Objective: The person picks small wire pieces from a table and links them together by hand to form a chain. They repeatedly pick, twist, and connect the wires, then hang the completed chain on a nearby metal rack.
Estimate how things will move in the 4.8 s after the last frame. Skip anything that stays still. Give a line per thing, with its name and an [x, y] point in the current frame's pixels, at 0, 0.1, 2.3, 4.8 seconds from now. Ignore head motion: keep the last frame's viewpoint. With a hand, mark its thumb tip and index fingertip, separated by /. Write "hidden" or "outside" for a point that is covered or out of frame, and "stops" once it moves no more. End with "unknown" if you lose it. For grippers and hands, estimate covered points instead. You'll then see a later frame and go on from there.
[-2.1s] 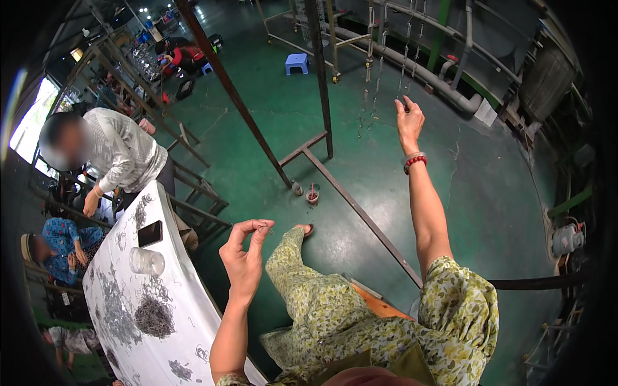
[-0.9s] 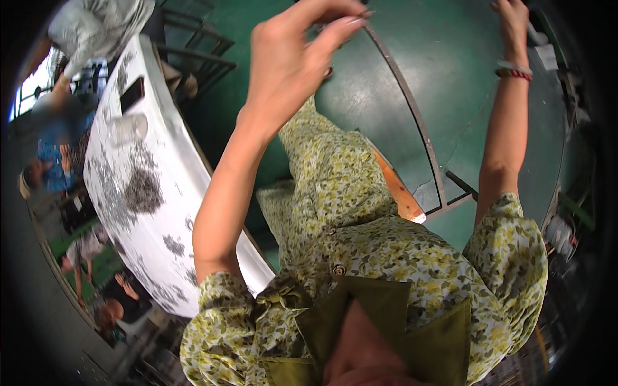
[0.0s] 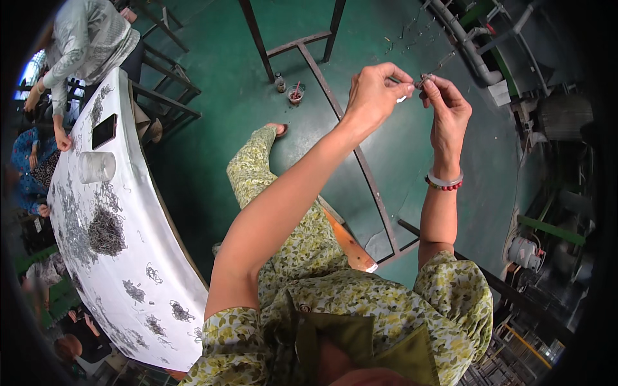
left hand: [408, 87]/[404, 83] [409, 86]/[406, 83] [172, 319]/[173, 317] [149, 314]/[147, 311]
right hand: [425, 82]/[423, 76] [427, 79]/[425, 73] [150, 275]/[151, 276] [134, 294]/[131, 292]

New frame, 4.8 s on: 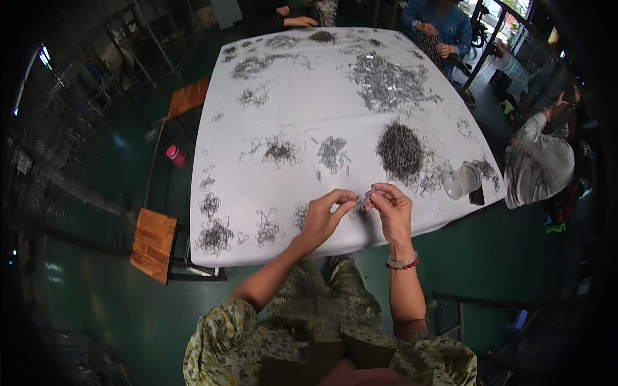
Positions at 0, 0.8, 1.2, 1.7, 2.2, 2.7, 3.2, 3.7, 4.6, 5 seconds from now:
linked wire chain: [363, 201] [384, 222] [387, 217] [386, 237] [387, 243] [389, 243] [388, 244] [367, 249] [391, 245] [385, 246]
left hand: [354, 207]/[354, 200] [324, 169]/[325, 162] [295, 151]/[295, 150] [355, 188]/[353, 188] [383, 243]/[385, 240] [383, 247]/[386, 243] [384, 250]/[388, 242] [370, 251]/[373, 244] [383, 248]/[386, 241] [372, 249]/[376, 241]
right hand: [372, 190]/[372, 183] [385, 216]/[386, 209] [388, 222]/[387, 213] [389, 238]/[387, 229] [390, 248]/[390, 239] [391, 246]/[392, 237] [401, 209]/[399, 202] [363, 172]/[363, 171] [399, 245]/[400, 240] [392, 246]/[395, 241]

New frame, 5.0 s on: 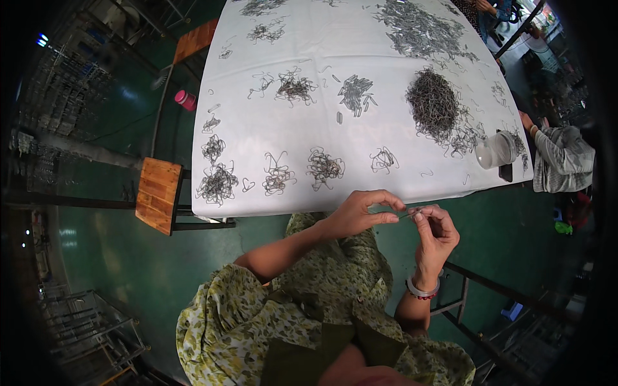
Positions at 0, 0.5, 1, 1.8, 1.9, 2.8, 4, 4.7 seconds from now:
linked wire chain: [408, 212] [415, 211] [424, 225] [421, 217] [417, 217] [377, 214] [413, 220] [407, 219]
left hand: [394, 215]/[398, 206] [296, 103]/[296, 101] [289, 84]/[289, 81] [416, 218]/[418, 214] [413, 218]/[415, 212] [374, 213]/[377, 210] [404, 220]/[406, 213] [390, 219]/[396, 202]
right hand: [416, 215]/[421, 209] [420, 213]/[425, 203] [426, 227]/[431, 219] [420, 222]/[426, 216] [416, 223]/[422, 218] [384, 116]/[381, 113] [418, 223]/[422, 218] [413, 221]/[416, 216]

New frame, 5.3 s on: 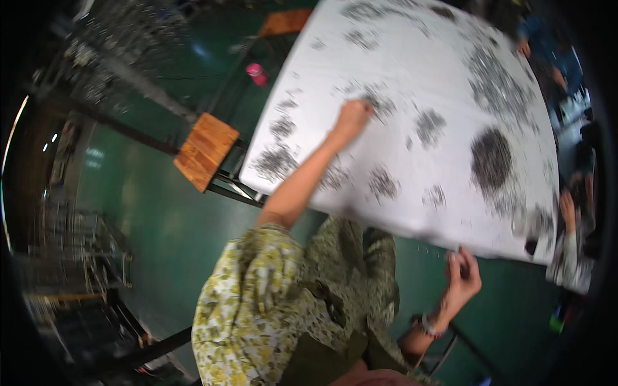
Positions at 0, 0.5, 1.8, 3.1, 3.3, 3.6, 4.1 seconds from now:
linked wire chain: [439, 255] [445, 246] [422, 256] [436, 253] [436, 252] [437, 261] [447, 259]
left hand: [367, 114]/[369, 114] [442, 248]/[444, 241] [421, 251]/[425, 248] [355, 112]/[356, 111] [358, 122]/[359, 120] [425, 218]/[426, 216] [445, 259]/[447, 254]
right hand: [452, 255]/[459, 248] [444, 253]/[452, 243] [447, 182]/[448, 172] [446, 258]/[453, 251] [451, 260]/[459, 252] [447, 265]/[458, 255] [442, 267]/[452, 260]

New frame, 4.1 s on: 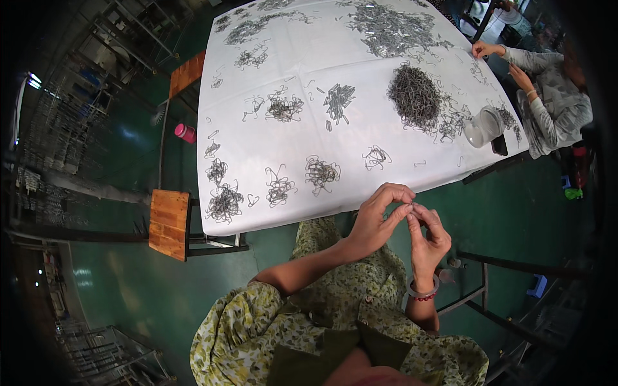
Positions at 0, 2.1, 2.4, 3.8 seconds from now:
left hand: [408, 207]/[406, 201] [393, 204]/[393, 201] [376, 196]/[378, 181] [395, 210]/[397, 206]
right hand: [411, 215]/[416, 204] [407, 197]/[408, 194] [404, 201]/[407, 196] [404, 213]/[404, 203]

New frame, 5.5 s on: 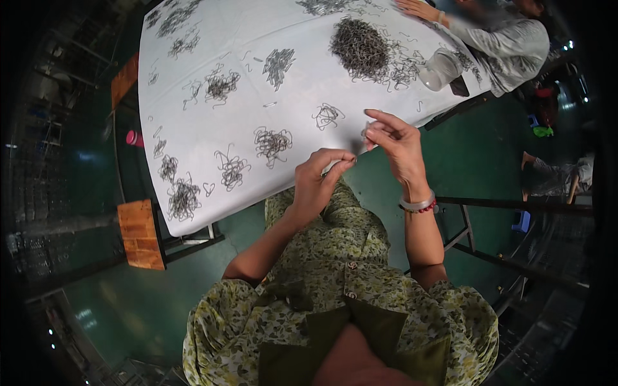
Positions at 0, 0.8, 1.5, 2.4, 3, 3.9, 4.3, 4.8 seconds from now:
linked wire chain: [355, 157] [355, 161] [355, 161] [344, 157] [322, 172] [349, 152] [348, 155] [356, 152]
small oval wire link: [270, 104] [270, 104] [270, 104] [269, 94] [268, 89] [350, 150] hidden hidden
left hand: [346, 164]/[347, 157] [318, 131]/[315, 117] [287, 118]/[288, 116] [340, 161]/[340, 154] [316, 176]/[316, 173] [343, 163]/[343, 154] [249, 81]/[247, 80] [223, 81]/[223, 76]
right hand: [364, 134]/[361, 122] [375, 151]/[376, 143] [369, 153]/[368, 140] [349, 164]/[352, 152] [276, 104]/[274, 103] [356, 152]/[357, 146] [365, 155]/[368, 141] [361, 155]/[362, 141]

